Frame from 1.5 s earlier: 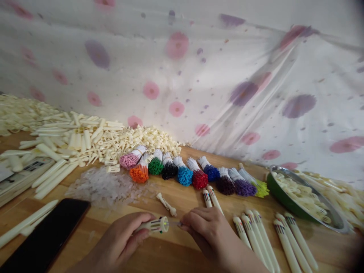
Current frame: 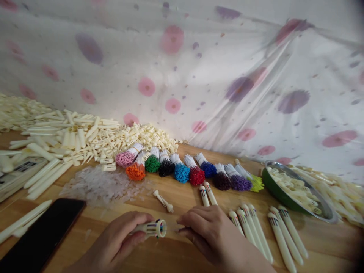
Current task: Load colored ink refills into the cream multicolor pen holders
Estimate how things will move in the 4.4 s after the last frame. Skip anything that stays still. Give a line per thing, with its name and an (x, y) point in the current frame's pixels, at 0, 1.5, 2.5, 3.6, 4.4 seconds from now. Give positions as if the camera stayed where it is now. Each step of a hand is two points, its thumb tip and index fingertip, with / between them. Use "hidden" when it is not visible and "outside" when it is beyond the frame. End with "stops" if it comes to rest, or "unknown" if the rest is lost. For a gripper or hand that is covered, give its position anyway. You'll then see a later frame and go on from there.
cream multicolor pen with refills: (146, 229) (145, 224) (140, 233) (143, 230) (128, 214)
dark metal tweezers: (178, 231) (177, 225) (183, 198) (183, 202) (183, 202)
left hand: (142, 232)/(153, 222) (145, 227)/(153, 218) (140, 232)/(148, 231) (133, 233)/(152, 228) (130, 212)/(132, 212)
right hand: (183, 228)/(181, 233) (184, 224)/(183, 228) (183, 197)/(184, 200) (156, 249)/(150, 238) (173, 201)/(167, 197)

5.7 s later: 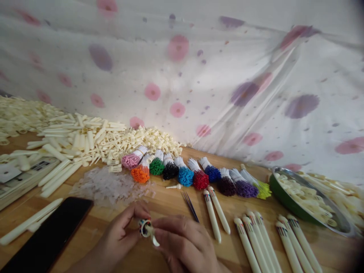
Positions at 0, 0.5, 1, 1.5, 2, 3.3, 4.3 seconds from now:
cream multicolor pen with refills: (142, 226) (142, 226) (140, 224) (147, 225) (151, 224) (157, 213) (161, 217)
cream pen plunger cap: (154, 238) (150, 232) (152, 227) (164, 218) (166, 219) (179, 204) (175, 199)
left hand: (146, 224)/(145, 223) (141, 228)/(146, 224) (145, 227)/(151, 220) (151, 230)/(161, 218) (149, 228)/(160, 214) (144, 221)/(147, 223) (159, 227)/(154, 238)
right hand: (160, 245)/(153, 234) (156, 238)/(149, 230) (158, 233)/(151, 231) (166, 214)/(164, 219) (168, 209)/(168, 225) unknown

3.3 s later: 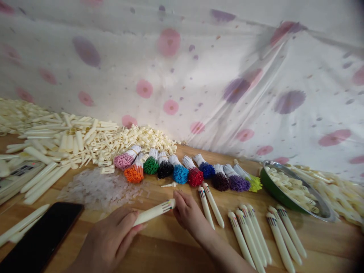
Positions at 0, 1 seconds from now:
left hand: (137, 223)/(141, 225) (153, 228)/(149, 239)

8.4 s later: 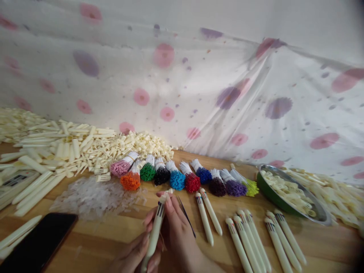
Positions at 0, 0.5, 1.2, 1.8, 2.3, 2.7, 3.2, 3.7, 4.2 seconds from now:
cream multicolor pen with refills: (155, 234) (153, 234) (154, 230) (149, 235) (157, 235) (152, 242) (154, 247) (146, 230) (148, 244)
cream pen plunger cap: (163, 199) (161, 199) (162, 201) (155, 198) (166, 208) (166, 207) (169, 217) (166, 209) (170, 214)
right hand: (167, 196)/(158, 198) (159, 206)/(155, 196) (175, 192)/(149, 202) (153, 205)/(147, 205) (169, 191)/(150, 199) (174, 193)/(161, 197) (167, 211)/(178, 226) (162, 203)/(169, 220) (164, 215)/(162, 216)

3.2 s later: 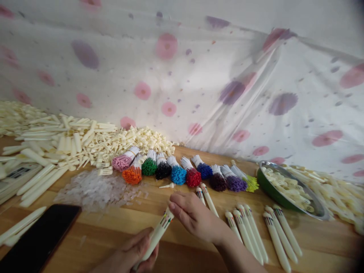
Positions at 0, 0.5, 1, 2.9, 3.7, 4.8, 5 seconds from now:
cream multicolor pen with refills: (156, 237) (148, 222) (151, 235) (220, 224) stops
cream pen plunger cap: (170, 210) (167, 202) (171, 207) (215, 198) stops
empty cream pen barrel: (22, 224) (22, 224) (22, 224) (48, 188) hidden (129, 209) (131, 213)
slotted cream pen top: hidden hidden hidden hidden (141, 188) (154, 200) (153, 201)
left hand: (152, 234)/(154, 256) (152, 230)/(146, 239) (155, 244)/(152, 247) (48, 183)/(45, 175) unknown
right hand: (169, 204)/(179, 219) (164, 197)/(171, 212) (166, 208)/(164, 209) (114, 193)/(113, 190) (141, 185)/(142, 185) (152, 198)/(151, 205) (150, 199)/(151, 207)

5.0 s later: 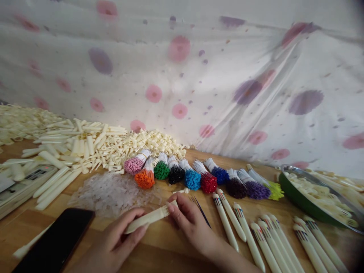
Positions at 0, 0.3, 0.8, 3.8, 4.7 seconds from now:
empty cream pen barrel: (146, 220) (144, 233) (150, 238) (153, 246) (160, 236)
slotted cream pen top: (171, 207) (171, 213) (172, 218) (167, 233) (169, 226)
left hand: (146, 224)/(144, 221) (145, 221)/(142, 250) (149, 225)/(144, 259) (165, 244)/(157, 259) (165, 232)/(157, 255)
right hand: (169, 205)/(168, 213) (170, 216)/(165, 215) (169, 215)/(177, 226) (162, 217)/(173, 233) (166, 210)/(175, 219)

